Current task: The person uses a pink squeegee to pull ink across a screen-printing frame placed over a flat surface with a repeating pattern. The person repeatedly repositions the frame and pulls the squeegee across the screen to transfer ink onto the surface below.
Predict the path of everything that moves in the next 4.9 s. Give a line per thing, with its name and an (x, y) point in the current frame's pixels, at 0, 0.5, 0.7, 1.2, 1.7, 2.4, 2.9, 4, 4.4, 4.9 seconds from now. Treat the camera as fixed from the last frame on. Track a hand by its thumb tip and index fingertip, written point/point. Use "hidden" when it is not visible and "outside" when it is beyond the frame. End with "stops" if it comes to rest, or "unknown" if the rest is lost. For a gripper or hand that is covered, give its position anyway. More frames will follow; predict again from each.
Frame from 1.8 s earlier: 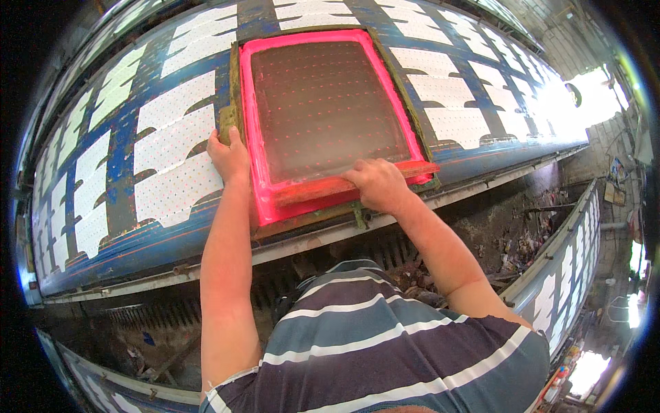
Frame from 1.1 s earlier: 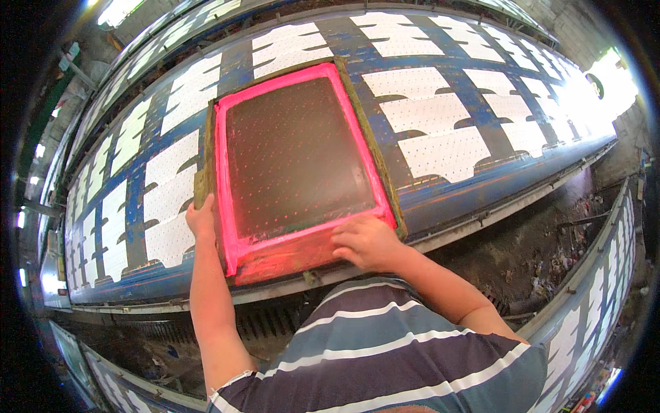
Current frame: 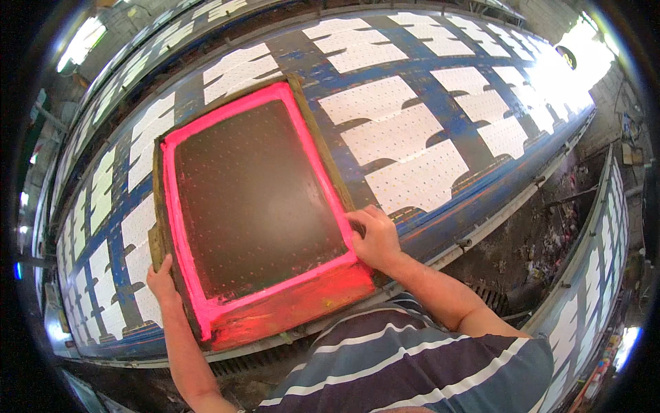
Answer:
screen-printing frame with pink border: (258, 204) (359, 156) (381, 150) (392, 150) (392, 147) (396, 149) (393, 156) (393, 156) (397, 153) (397, 151)
pink-red squeegee: (294, 307) (409, 249) (436, 236) (444, 229) (446, 216) (442, 213) (390, 122) (389, 122) (438, 201) (450, 225)
left hand: (169, 256)/(165, 253) (264, 210)/(254, 209) (302, 199)/(291, 197) (321, 191)/(310, 193) (329, 179)/(313, 185) (321, 181)/(303, 176) (317, 192)/(302, 185) (315, 193)/(302, 189) (315, 181)/(297, 178) (322, 178)/(297, 181)
right hand: (358, 230)/(349, 216) (455, 175)/(449, 165) (475, 171)/(470, 161) (481, 171)/(479, 158) (466, 216)/(452, 211) (454, 214)/(439, 206) (394, 124)/(383, 120) (394, 121)/(383, 119) (443, 200)/(431, 195) (446, 248)/(443, 220)

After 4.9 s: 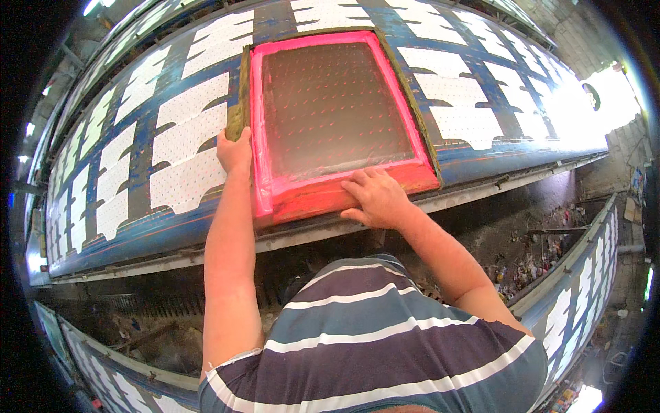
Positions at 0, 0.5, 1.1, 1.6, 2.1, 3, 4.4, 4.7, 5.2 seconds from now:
screen-printing frame with pink border: (335, 116) (335, 113) (333, 120) (358, 105) (429, 104) (447, 108) stops
pink-red squeegee: (353, 192) (349, 196) (357, 201) (389, 185) (466, 176) (495, 166) (464, 116) (444, 71) (427, 43)
left hand: (247, 127)/(229, 128) (234, 135)/(227, 139) (237, 141)/(232, 141) (254, 122)/(249, 120) (361, 107)/(351, 102) (391, 109)/(382, 107) (372, 83)/(361, 79) (371, 88)/(361, 80) (371, 91)/(362, 84)
right hand: (343, 215)/(347, 185) (419, 163)/(419, 147) (426, 155)/(422, 137) (452, 138)/(449, 126) (501, 145)/(499, 134) (507, 173)/(503, 162) (471, 121)/(462, 112) (449, 74)/(441, 68) (432, 45)/(424, 38)

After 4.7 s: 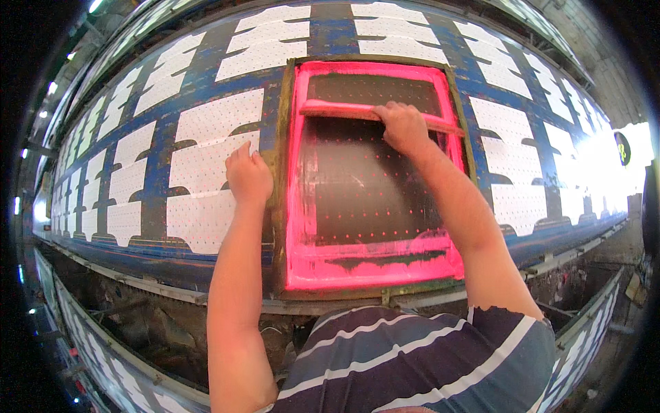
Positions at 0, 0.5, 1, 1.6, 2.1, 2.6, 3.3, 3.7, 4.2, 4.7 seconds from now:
screen-printing frame with pink border: (373, 170) (373, 170) (373, 170) (373, 170) (379, 169) (384, 171) (382, 168) (424, 164) (482, 169) (489, 167)
pink-red squeegee: (382, 117) (375, 70) (379, 96) (390, 262) (391, 282) (382, 272) (388, 285) (440, 271) (509, 261) (517, 258)
left hand: (254, 153)/(247, 142) (249, 160)/(244, 149) (250, 155)/(247, 145) (268, 136)/(268, 133) (262, 135)/(256, 134) (259, 175)/(249, 176) (261, 182)/(258, 179) (311, 171)/(302, 164) (433, 177)/(422, 170) (457, 180)/(447, 175)
right hand: (389, 122)/(377, 112) (383, 72)/(371, 64) (384, 98)/(376, 91) (400, 263)/(386, 252) (373, 302)/(385, 274) (466, 238)/(473, 221) (472, 233)/(474, 218) (510, 219)/(509, 207) (546, 222)/(546, 210) (551, 222)/(552, 211)

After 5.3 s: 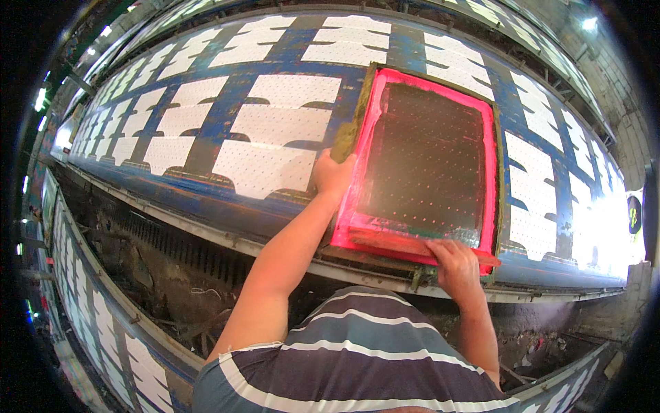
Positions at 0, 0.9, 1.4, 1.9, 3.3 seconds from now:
pink-red squeegee: (425, 248) (425, 212) (436, 115) (436, 96) (424, 263)
left hand: (352, 156)/(338, 151) (336, 145)/(334, 143) (326, 154)/(326, 150) (321, 157)/(324, 153) (342, 151)/(331, 147)
right hand: (442, 260)/(429, 246) (432, 219)/(422, 200) (437, 119)/(431, 111) (441, 98)/(433, 89) (416, 277)/(425, 260)

